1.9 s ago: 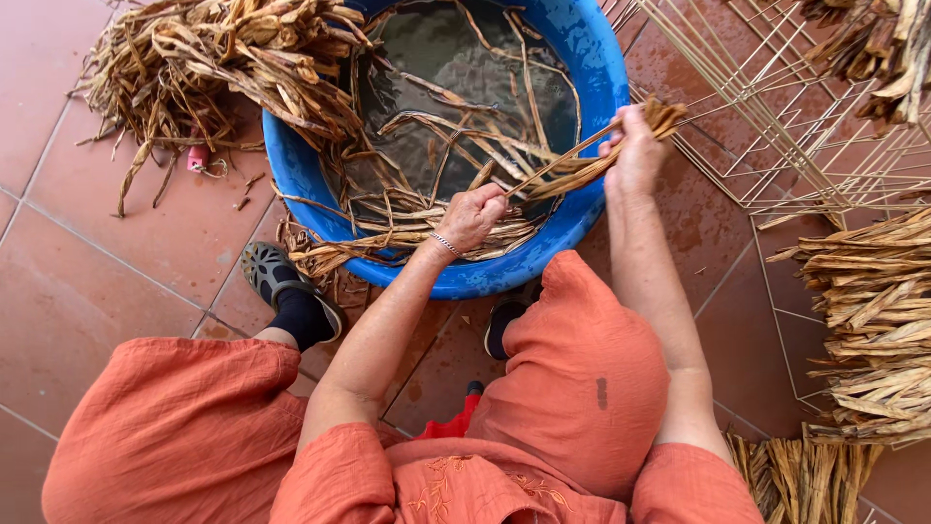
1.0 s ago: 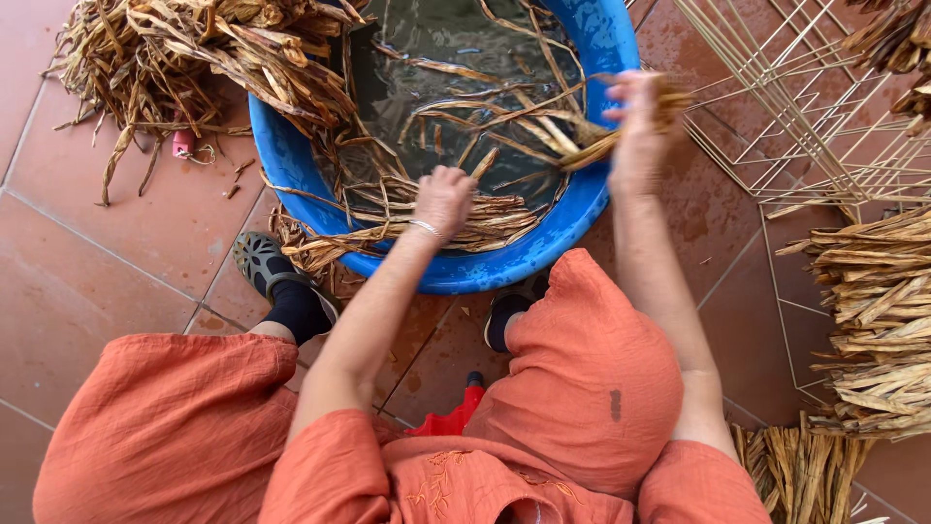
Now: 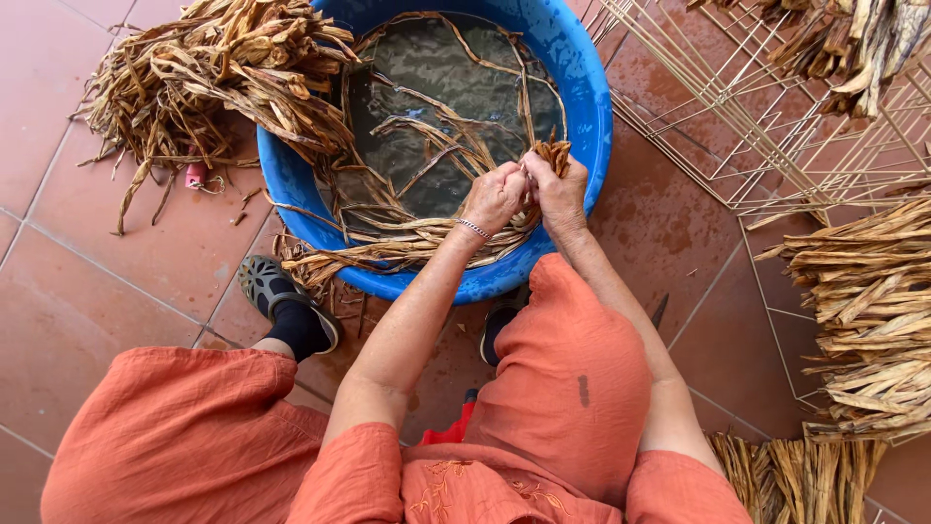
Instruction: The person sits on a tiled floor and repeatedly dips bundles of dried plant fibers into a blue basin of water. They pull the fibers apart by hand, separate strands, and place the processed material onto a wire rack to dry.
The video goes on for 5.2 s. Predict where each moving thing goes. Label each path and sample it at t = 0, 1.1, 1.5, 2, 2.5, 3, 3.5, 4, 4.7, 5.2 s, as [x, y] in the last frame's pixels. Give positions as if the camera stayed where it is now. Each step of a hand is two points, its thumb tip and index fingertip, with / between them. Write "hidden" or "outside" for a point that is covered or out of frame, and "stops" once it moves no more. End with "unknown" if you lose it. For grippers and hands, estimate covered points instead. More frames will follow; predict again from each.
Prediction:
thick bundle of tan plant fibers: [541, 163] [596, 162] [624, 150] [548, 168] [536, 163] [527, 163] [561, 166] [618, 151] [557, 158] [531, 173]
left hand: [518, 173]/[522, 186] [436, 238]/[436, 243] [374, 214]/[377, 211] [456, 222]/[453, 220] [450, 190]/[451, 190] [510, 160]/[511, 163] [526, 208]/[519, 214] [446, 242]/[440, 244] [448, 220]/[455, 209] [481, 189]/[478, 184]
right hand: [533, 152]/[534, 159] [658, 103]/[658, 110] [711, 87]/[699, 98] [546, 136]/[550, 133] [517, 148]/[516, 143] [513, 152]/[499, 149] [614, 96]/[598, 106] [724, 94]/[710, 99] [570, 126]/[566, 125] [514, 172]/[511, 166]

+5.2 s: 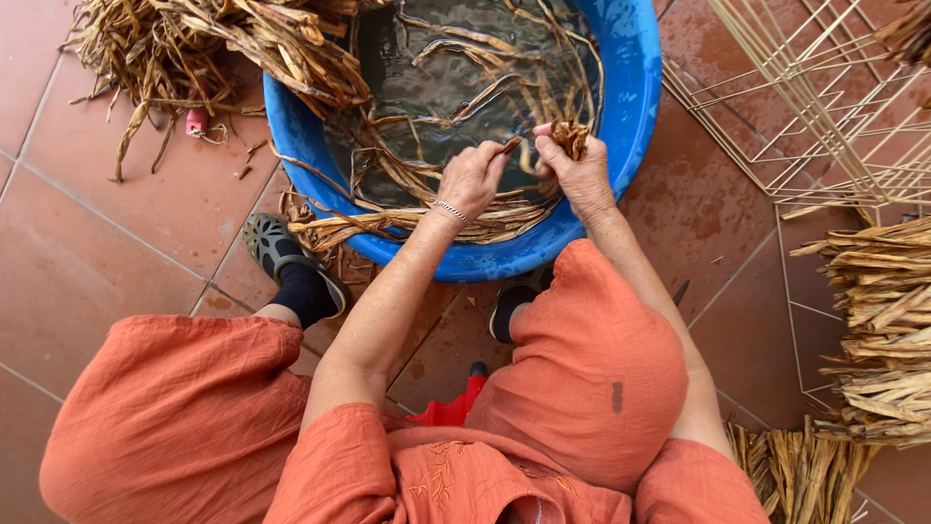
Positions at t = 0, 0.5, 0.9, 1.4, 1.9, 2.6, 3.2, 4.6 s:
thick bundle of tan plant fibers: [560, 143] [583, 148] [609, 145] [652, 133] [673, 122] [567, 140] [567, 129] [632, 116]
left hand: [504, 156]/[501, 151] [552, 160]/[550, 167] [524, 182]/[520, 186] [460, 189]/[457, 191] [390, 150]/[387, 120] [513, 153]/[511, 151] [556, 143]/[555, 145] [445, 180]/[455, 166]
right hand: [542, 141]/[539, 133] [611, 99]/[606, 103] [678, 68]/[668, 75] [757, 67]/[743, 73] [810, 82]/[791, 73] [547, 133]/[546, 124] [572, 109]/[570, 112] [690, 53]/[703, 50]

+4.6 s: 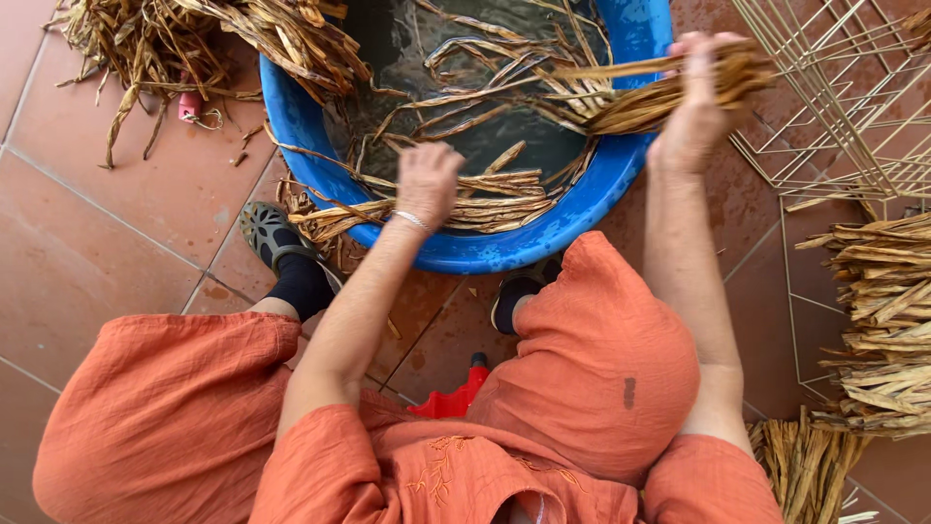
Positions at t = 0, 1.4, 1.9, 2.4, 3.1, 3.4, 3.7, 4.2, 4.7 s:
thick bundle of tan plant fibers: [640, 105] [566, 131] [566, 123] [589, 126] [650, 114] [671, 111] [674, 110] [625, 22] [534, 92]
left hand: [447, 169]/[457, 154] [534, 132]/[538, 135] [545, 138]/[553, 131] [540, 164]/[540, 182] [474, 212]/[471, 217] [433, 214]/[434, 217] [402, 192]/[407, 185] [409, 187]/[409, 148] [456, 177]/[459, 132]
right hand: [702, 40]/[715, 37] [549, 126]/[548, 112] [556, 112]/[555, 117] [619, 67]/[620, 66] [722, 52]/[730, 49] [768, 56]/[765, 54] [793, 54]/[775, 59] outside [517, 135]/[512, 123]

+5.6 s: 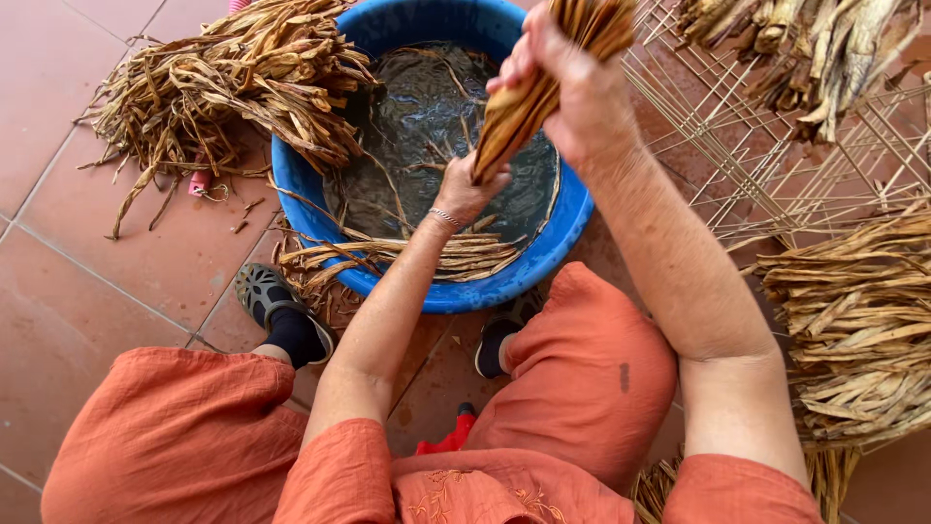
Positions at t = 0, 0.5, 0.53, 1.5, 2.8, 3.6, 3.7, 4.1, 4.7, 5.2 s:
thick bundle of tan plant fibers: [521, 102] [541, 119] [545, 120] outside [820, 120] stops
thin bunch of tan plant fibers: hidden hidden hidden hidden hidden [469, 209] [482, 187] [493, 174] [487, 97] [523, 89]
left hand: [511, 179]/[504, 161] [429, 194]/[421, 179] [427, 197]/[419, 183] unknown
right hand: [543, 25]/[531, 43] [629, 32]/[625, 24] [635, 40]/[634, 35] outside [581, 173]/[593, 151] [492, 186]/[486, 174] [486, 179]/[479, 165] [496, 160]/[489, 143] [487, 82]/[467, 82] [557, 38]/[539, 50]

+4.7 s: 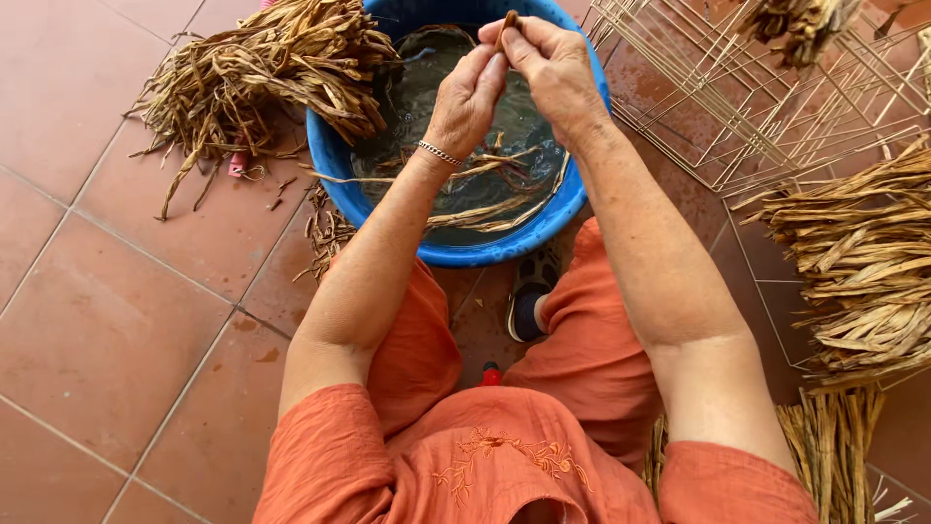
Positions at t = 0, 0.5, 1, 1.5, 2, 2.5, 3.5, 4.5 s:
thin bunch of tan plant fibers: [503, 51] [535, 49] [593, 88] [629, 119] [657, 142] [644, 150] [621, 180] [608, 77]
left hand: [501, 61]/[510, 58] [527, 66]/[536, 85] [535, 125]/[538, 139] [507, 164]/[509, 177] [477, 179]/[476, 196] [444, 198]/[446, 206] [498, 137]/[495, 136] [577, 94]/[583, 114]
right hand: [504, 32]/[486, 35] outside/[547, 11] outside [850, 10]/[836, 20] unknown

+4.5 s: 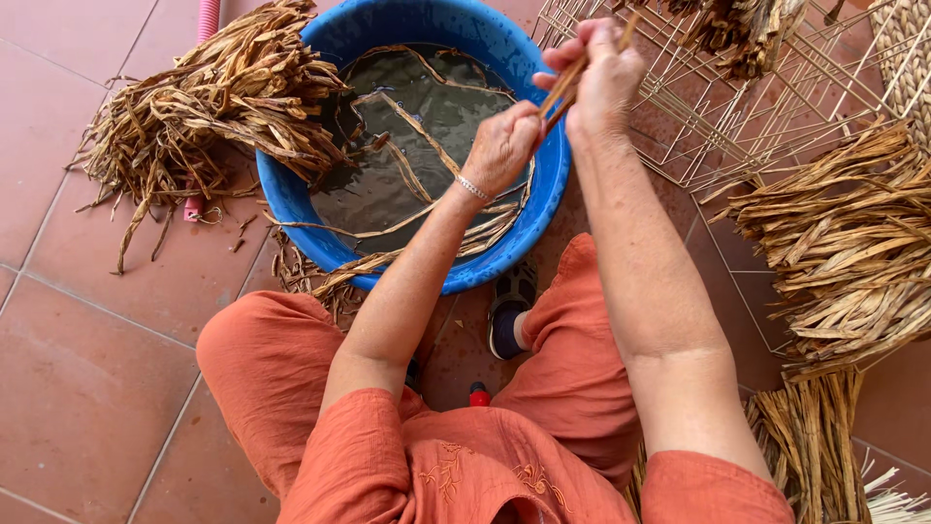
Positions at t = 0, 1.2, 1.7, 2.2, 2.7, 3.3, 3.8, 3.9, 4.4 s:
thin bunch of tan plant fibers: [560, 95] [613, 129] [612, 147] [558, 110] [565, 81] [596, 112] [612, 132] [610, 135] [617, 143]
left hand: [531, 116]/[540, 134] [405, 220]/[404, 206] [469, 177]/[461, 164] [518, 122]/[521, 114] [549, 98]/[560, 112] [544, 160]/[544, 176] [472, 204]/[476, 214] [446, 208]/[449, 217] [404, 208]/[405, 199]
right hand: [605, 26]/[582, 34] [755, 20]/[732, 28] [627, 37]/[610, 48] [523, 73]/[519, 73] [590, 28]/[565, 43] [737, 10]/[708, 26] [834, 27]/[796, 40] [854, 27]/[819, 40] [815, 34]/[780, 52]

